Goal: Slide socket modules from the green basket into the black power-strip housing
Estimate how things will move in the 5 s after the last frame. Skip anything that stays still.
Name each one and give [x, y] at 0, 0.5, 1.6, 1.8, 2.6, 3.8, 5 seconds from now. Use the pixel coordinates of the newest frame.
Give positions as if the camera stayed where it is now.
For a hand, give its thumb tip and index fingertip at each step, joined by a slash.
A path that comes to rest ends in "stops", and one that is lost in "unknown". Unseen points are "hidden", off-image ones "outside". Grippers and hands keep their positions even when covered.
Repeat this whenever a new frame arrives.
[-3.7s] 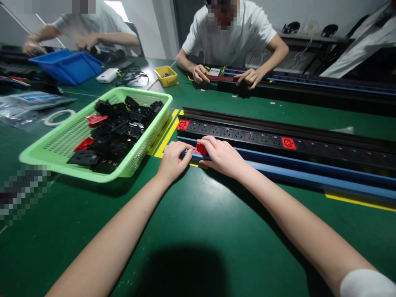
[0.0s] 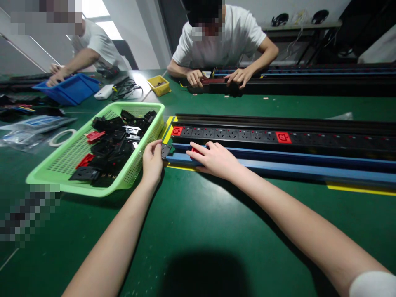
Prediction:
black socket module: [165, 151] [167, 149] [168, 150] [169, 150] [176, 151] [186, 152] [196, 148]
left hand: [159, 144]/[162, 141] [162, 143]/[162, 141] [169, 147]/[167, 144] [170, 147]/[168, 144] [176, 149]/[166, 157] [181, 153]/[183, 148] [148, 144]/[144, 132]
right hand: [197, 167]/[189, 153] [197, 167]/[188, 152] [199, 165]/[194, 141] [198, 166]/[197, 143] [198, 166]/[197, 143] [198, 166]/[197, 143] [198, 166]/[188, 144]

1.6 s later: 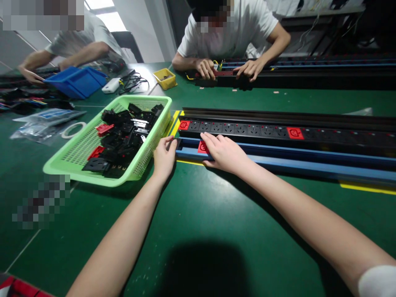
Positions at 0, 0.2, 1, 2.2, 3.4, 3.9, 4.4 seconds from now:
black socket module: [175, 144] [176, 144] [183, 145] [194, 146] [203, 143] stops
left hand: [176, 141]/[174, 138] [177, 141]/[175, 138] [183, 143]/[173, 150] [189, 147]/[190, 143] [158, 137]/[154, 125] [133, 134]/[121, 130] unknown
right hand: [206, 160]/[201, 136] [206, 160]/[205, 138] [205, 160]/[204, 138] [205, 161]/[204, 137] [205, 160]/[196, 139] [205, 160]/[196, 144] [205, 160]/[196, 144]

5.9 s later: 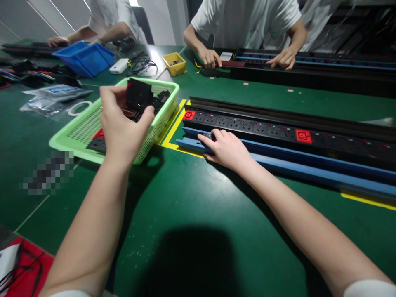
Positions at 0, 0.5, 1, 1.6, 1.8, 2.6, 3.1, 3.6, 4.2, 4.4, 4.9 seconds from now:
black socket module: [139, 96] [177, 127] [171, 129] [172, 131] [173, 132] [175, 133] [176, 133] [178, 133] [184, 135] stops
left hand: [155, 114]/[134, 94] [184, 136]/[172, 125] [180, 135]/[168, 122] [181, 134]/[174, 124] [180, 135]/[175, 125] [183, 132]/[178, 124] [183, 131]/[181, 125] [182, 133]/[182, 125] [186, 135]/[187, 128] [185, 136]/[182, 129] [186, 137]/[177, 134]
right hand: [207, 153]/[200, 136] [206, 153]/[199, 136] [206, 153]/[199, 135] [207, 153]/[199, 136] [207, 153]/[199, 136] [206, 153]/[199, 136] [207, 153]/[202, 129] [207, 153]/[206, 127] stops

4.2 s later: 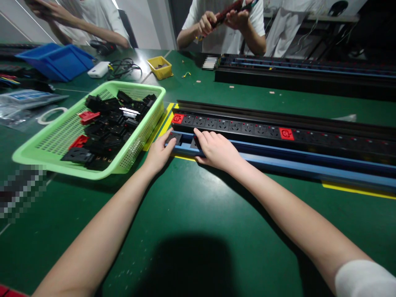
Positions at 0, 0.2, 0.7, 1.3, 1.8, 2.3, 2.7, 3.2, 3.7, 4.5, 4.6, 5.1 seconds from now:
black socket module: [174, 139] [175, 140] [175, 139] [175, 140] [179, 140] [184, 140] [187, 141] [187, 141] [193, 142] [202, 142] [203, 142] hidden
black socket module: hidden hidden hidden hidden hidden hidden hidden hidden [235, 149] [243, 150] stops
left hand: [176, 139]/[176, 132] [175, 140]/[171, 133] [176, 141]/[167, 139] [176, 140]/[166, 139] [178, 141]/[171, 139] [184, 145]/[178, 135] [188, 152]/[183, 136] [188, 152]/[183, 136] [186, 149]/[178, 133] [178, 141]/[178, 136] [177, 141]/[175, 136] [155, 134]/[147, 125]
right hand: [198, 155]/[195, 130] [198, 155]/[195, 130] [198, 155]/[195, 130] [198, 156]/[197, 132] [199, 155]/[197, 132] [198, 156]/[197, 132] [198, 156]/[197, 132] [198, 155]/[197, 133] [197, 156]/[191, 134] [198, 155]/[196, 143] stops

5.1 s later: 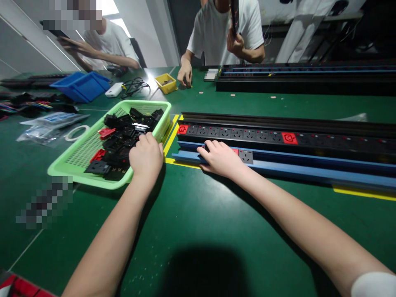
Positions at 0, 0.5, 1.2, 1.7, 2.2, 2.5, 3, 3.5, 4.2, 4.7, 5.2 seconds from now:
black socket module: hidden hidden [160, 117] [153, 108] [168, 148] [169, 144] [170, 145] [168, 145] stops
left hand: [162, 145]/[155, 137] [151, 134]/[150, 121] [166, 131]/[157, 115] [168, 121]/[144, 101] [180, 149]/[165, 140] [170, 146]/[166, 139] [166, 142]/[169, 139] [167, 141]/[164, 133] [165, 141]/[165, 135] unknown

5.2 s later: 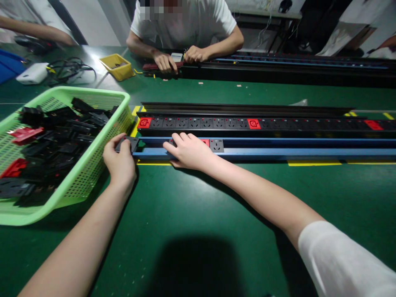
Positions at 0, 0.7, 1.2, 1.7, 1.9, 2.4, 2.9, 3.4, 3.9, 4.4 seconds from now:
black socket module: [129, 145] [132, 145] [133, 144] [138, 145] [138, 145] [139, 145] [139, 145] [144, 145] [145, 145] [155, 145]
left hand: [128, 141]/[125, 134] [129, 141]/[127, 130] [129, 140]/[129, 133] [136, 141]/[134, 136] [138, 141]/[135, 135] [137, 143]/[134, 135] [141, 142]/[135, 134] [145, 143]/[141, 134] [147, 145]/[137, 144] [154, 144]/[148, 144]
right hand: [173, 156]/[169, 146] [174, 156]/[169, 146] [173, 156]/[169, 146] [173, 156]/[164, 133] [172, 157]/[164, 133] [173, 157]/[164, 130] [172, 158]/[169, 137] stops

